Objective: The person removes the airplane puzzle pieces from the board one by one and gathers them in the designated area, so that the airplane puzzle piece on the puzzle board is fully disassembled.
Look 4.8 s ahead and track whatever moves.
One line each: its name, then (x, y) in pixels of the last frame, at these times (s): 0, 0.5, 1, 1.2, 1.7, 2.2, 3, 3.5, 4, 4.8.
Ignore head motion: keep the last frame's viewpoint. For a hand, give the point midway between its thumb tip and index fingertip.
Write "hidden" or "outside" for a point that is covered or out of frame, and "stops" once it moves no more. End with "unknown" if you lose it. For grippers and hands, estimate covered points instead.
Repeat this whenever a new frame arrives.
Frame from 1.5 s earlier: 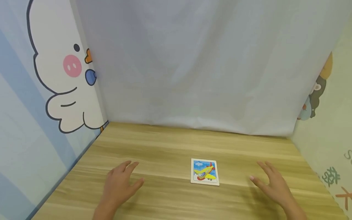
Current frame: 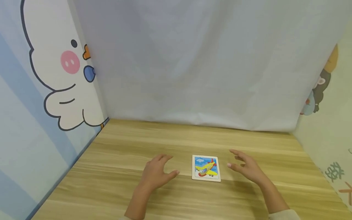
left hand: (173, 160) (182, 162) (194, 165) (198, 167) (200, 169) (201, 174) (201, 177) stops
right hand: (223, 154) (216, 153) (211, 152) (208, 151) (203, 151) (199, 152) (197, 157) (197, 157) (197, 157) (196, 154)

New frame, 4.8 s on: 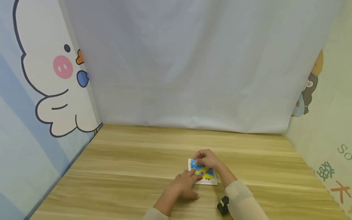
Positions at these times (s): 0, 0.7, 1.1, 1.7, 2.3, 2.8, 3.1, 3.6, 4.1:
blue corner puzzle piece with cloud: (195, 163) (197, 159) (202, 158) (210, 157) (219, 158) stops
right hand: (192, 157) (195, 154) (200, 154) (207, 152) (216, 152) (215, 153) (214, 153) (214, 154) (208, 153)

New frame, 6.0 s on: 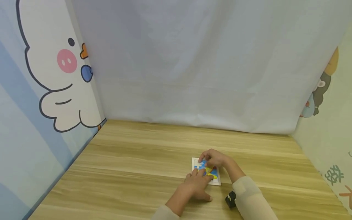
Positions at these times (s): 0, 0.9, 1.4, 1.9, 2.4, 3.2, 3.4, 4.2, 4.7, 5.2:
blue sky edge puzzle piece: (204, 163) (204, 162) (204, 163) (204, 162) (204, 162) (203, 162) (204, 161) (204, 159) (212, 160) (223, 162)
right hand: (199, 161) (199, 160) (200, 159) (201, 159) (202, 159) (201, 159) (202, 158) (204, 156) (211, 156) (220, 156)

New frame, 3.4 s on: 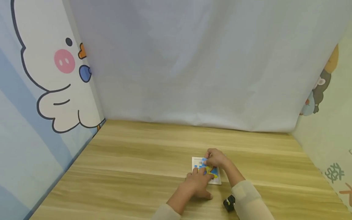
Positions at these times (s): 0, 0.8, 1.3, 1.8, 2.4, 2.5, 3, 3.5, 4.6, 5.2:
blue sky edge puzzle piece: (203, 161) (204, 158) (212, 159) (223, 161) (234, 157) (235, 158) (237, 159) (236, 159) hidden (239, 158)
left hand: (210, 182) (210, 182) (209, 182) (214, 181) (217, 184) stops
right hand: (202, 158) (204, 155) (211, 155) (220, 155) (230, 152) (232, 152) (233, 154) (232, 154) (216, 157) (210, 159)

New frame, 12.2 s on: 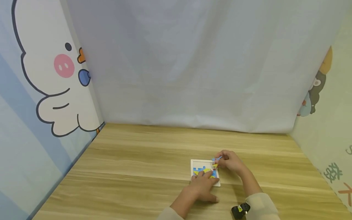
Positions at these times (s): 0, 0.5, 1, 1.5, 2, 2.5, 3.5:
puzzle piece with red and yellow airplane tail: (216, 163) (224, 165) (235, 165) (245, 165) (253, 166) (251, 162) (249, 163)
left hand: (215, 185) (210, 187) (204, 190) stops
right hand: (212, 157) (221, 160) (231, 160) (242, 159) (248, 161) (247, 158) (246, 157)

